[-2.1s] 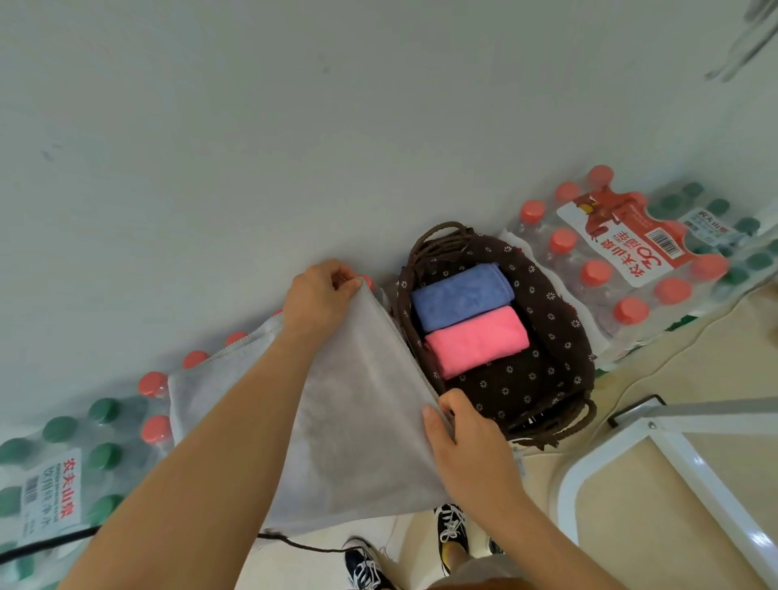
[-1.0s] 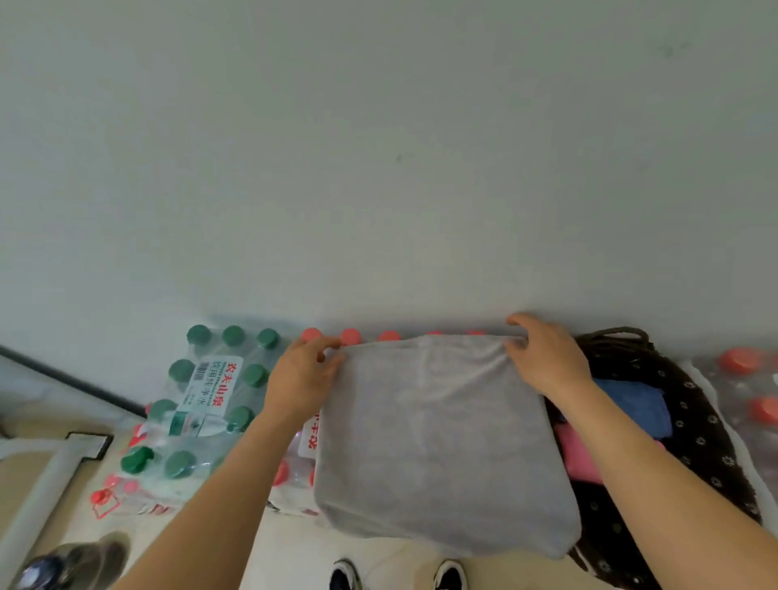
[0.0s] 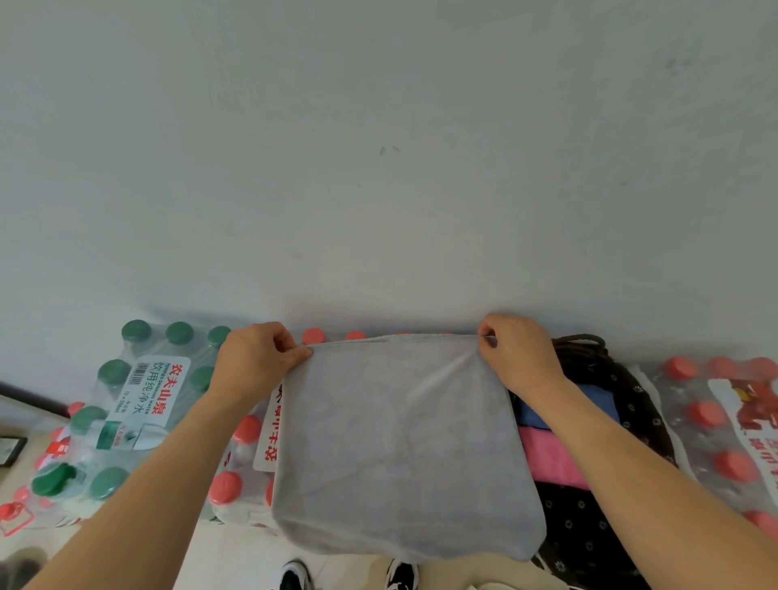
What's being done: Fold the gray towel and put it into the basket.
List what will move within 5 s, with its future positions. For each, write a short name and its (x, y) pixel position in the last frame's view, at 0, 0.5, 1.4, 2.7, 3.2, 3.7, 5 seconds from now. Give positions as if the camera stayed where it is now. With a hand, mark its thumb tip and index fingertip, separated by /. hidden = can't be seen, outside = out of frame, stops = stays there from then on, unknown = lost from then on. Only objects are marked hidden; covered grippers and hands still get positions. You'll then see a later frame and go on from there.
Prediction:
gray towel: (404, 445) (407, 447) (161, 485) (257, 460) (250, 476) (184, 516) outside
left hand: (307, 347)/(292, 352) (297, 349)/(288, 350) outside (98, 548)/(105, 556) outside/(96, 583) (25, 564)/outside outside
right hand: (490, 335)/(486, 342) (500, 333)/(494, 333) (416, 329)/(401, 326) (381, 582)/(372, 583) (372, 586)/(385, 584) (372, 568)/(384, 524) outside

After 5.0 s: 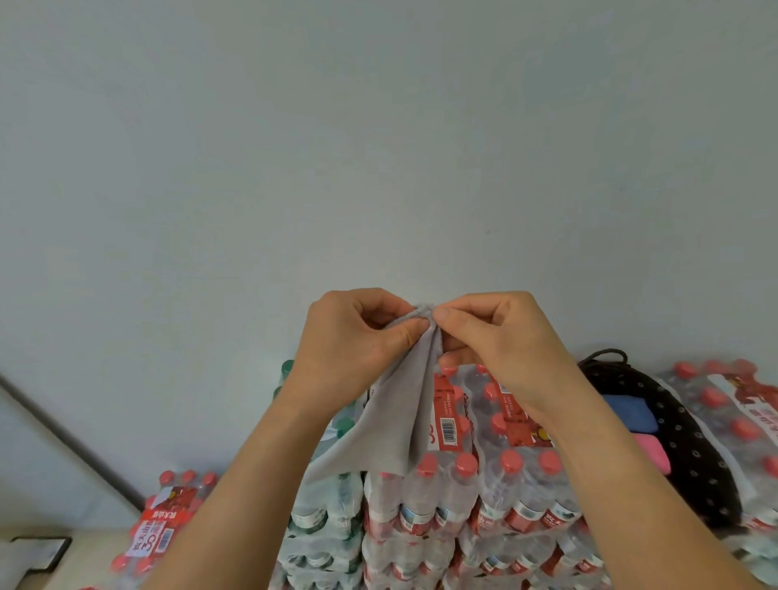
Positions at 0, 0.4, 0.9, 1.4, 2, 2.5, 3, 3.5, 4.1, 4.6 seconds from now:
gray towel: (395, 401) (428, 413) (404, 397) (439, 399) (506, 427) (470, 424) (474, 424) (465, 421) stops
left hand: (426, 317)/(421, 320) (418, 379)/(378, 385) (408, 334)/(357, 350) (476, 328)/(450, 340) (407, 355)/(409, 366) (377, 389)/(370, 387) (475, 398)/(462, 387) (412, 388)/(406, 388) (400, 376)/(397, 379) (396, 384)/(377, 382)
right hand: (432, 313)/(421, 319) (465, 310)/(459, 309) (467, 315)/(460, 321) (465, 307)/(462, 316) (554, 407)/(543, 393) (517, 382)/(514, 363) (522, 399)/(527, 393) (522, 375)/(525, 378) (524, 382)/(519, 383) (517, 384)/(524, 371)

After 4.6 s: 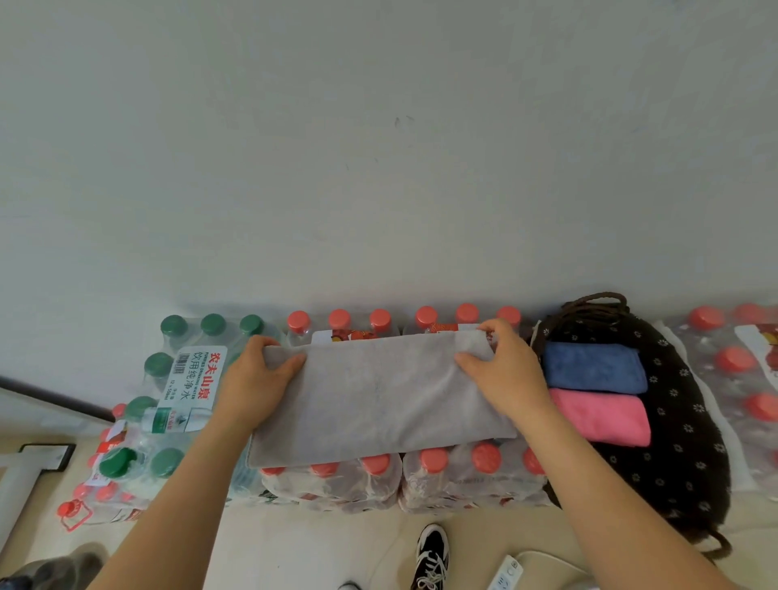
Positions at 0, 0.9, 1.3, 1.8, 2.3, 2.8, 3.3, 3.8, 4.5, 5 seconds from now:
gray towel: (381, 398) (397, 398) (401, 395) (403, 400) (373, 398) (371, 397) (372, 397) (375, 395) (306, 397) (327, 399)
left hand: (300, 351)/(279, 347) (462, 346)/(492, 351) (470, 342)/(476, 336) (472, 334)/(492, 341) (470, 396)/(450, 352) (474, 397)/(459, 347) (476, 393)/(462, 342) (496, 426)/(475, 374) (338, 416)/(351, 402) (279, 420)/(270, 383)
right hand: (460, 352)/(473, 332) (478, 412)/(499, 386) (479, 411)/(487, 402) (474, 409)/(490, 404) (494, 364)/(512, 354) (472, 341)/(467, 323) (482, 333)/(475, 333) (483, 361)/(489, 334) (309, 324)/(317, 318) (311, 348)/(289, 342)

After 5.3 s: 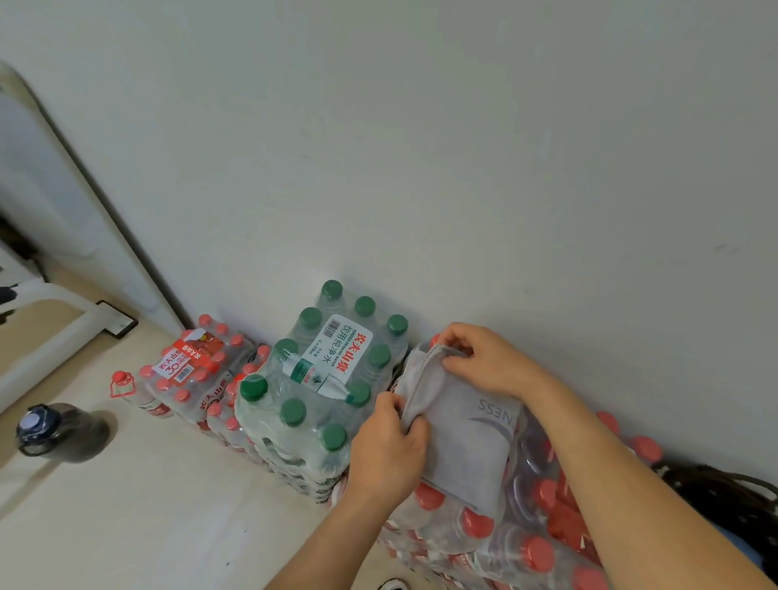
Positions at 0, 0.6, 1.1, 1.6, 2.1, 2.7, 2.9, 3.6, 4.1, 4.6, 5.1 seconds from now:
gray towel: (459, 432) (447, 439) (459, 438) (482, 432) (516, 388) (465, 439) (475, 444) (461, 446) (465, 458) (473, 439) (470, 445)
left hand: (418, 412)/(410, 411) (414, 411)/(387, 412) (429, 434)/(407, 425) (458, 400)/(467, 389) (495, 347)/(521, 352) (432, 508)/(428, 479) (482, 459)/(482, 435) (437, 511)/(445, 464) (421, 491)/(440, 474) (448, 399)/(421, 422) (451, 414)/(426, 409)
right hand: (441, 362)/(436, 356) (432, 356)/(429, 361) (437, 399)/(430, 354) (507, 399)/(482, 373) (523, 397)/(506, 355) (480, 516)/(470, 459) (479, 520)/(477, 467) (462, 515)/(466, 468) (497, 508)/(489, 500) (523, 434)/(521, 419) (509, 443)/(499, 422)

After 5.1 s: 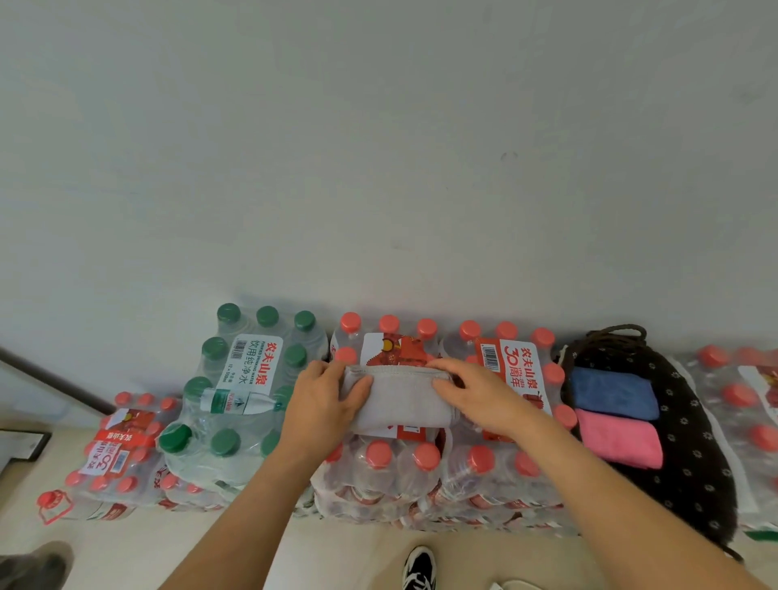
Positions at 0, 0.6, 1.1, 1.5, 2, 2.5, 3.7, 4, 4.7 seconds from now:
gray towel: (399, 397) (392, 399) (387, 412) (388, 419) (407, 445) (642, 489) (639, 478) (640, 483) (660, 492)
left hand: (369, 378)/(352, 384) (341, 425)/(358, 403) (363, 408)/(334, 421) (367, 424)/(341, 396) (376, 447)/(352, 415) (611, 474)/(576, 412) (606, 469)/(608, 437) (594, 476)/(611, 445) (651, 492)/(662, 449)
right hand: (430, 381)/(419, 367) (438, 419)/(423, 394) (410, 410)/(433, 411) (408, 429)/(413, 402) (435, 452)/(454, 424) (686, 483)/(722, 477) (672, 488)/(664, 475) (678, 490)/(670, 484) (700, 539)/(700, 516)

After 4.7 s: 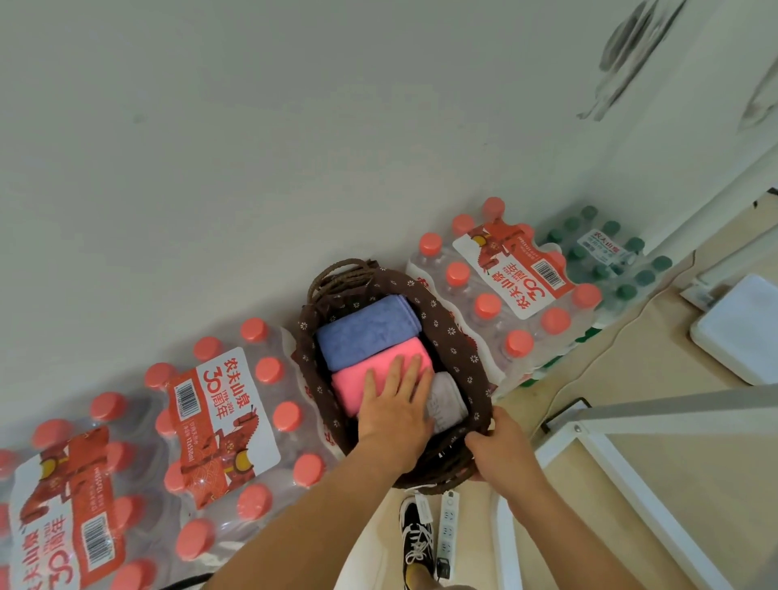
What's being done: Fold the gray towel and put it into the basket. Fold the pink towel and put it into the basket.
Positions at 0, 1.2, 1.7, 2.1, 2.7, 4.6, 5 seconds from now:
left hand: (432, 409)/(429, 361) (219, 496)/(243, 468) outside unknown
right hand: (470, 437)/(463, 415) (297, 457)/(289, 456) outside unknown

